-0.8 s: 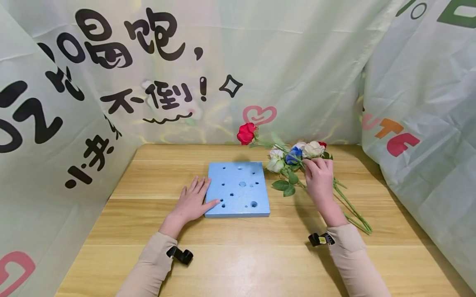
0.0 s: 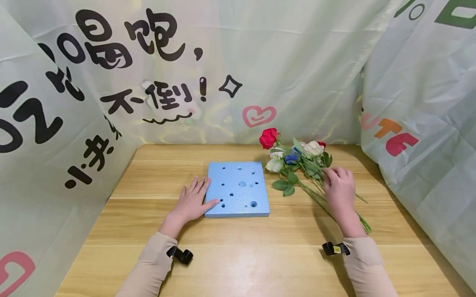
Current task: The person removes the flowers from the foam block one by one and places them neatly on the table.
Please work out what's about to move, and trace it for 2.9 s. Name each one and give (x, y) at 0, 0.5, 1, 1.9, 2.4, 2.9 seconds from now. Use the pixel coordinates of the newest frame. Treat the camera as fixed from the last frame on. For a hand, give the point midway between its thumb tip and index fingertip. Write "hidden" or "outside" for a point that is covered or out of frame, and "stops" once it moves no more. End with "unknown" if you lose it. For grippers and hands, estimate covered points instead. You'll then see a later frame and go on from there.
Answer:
red rose with green stem: (301, 158) (312, 167) (314, 174) stops
right hand: (331, 172) (340, 182) (344, 190) stops

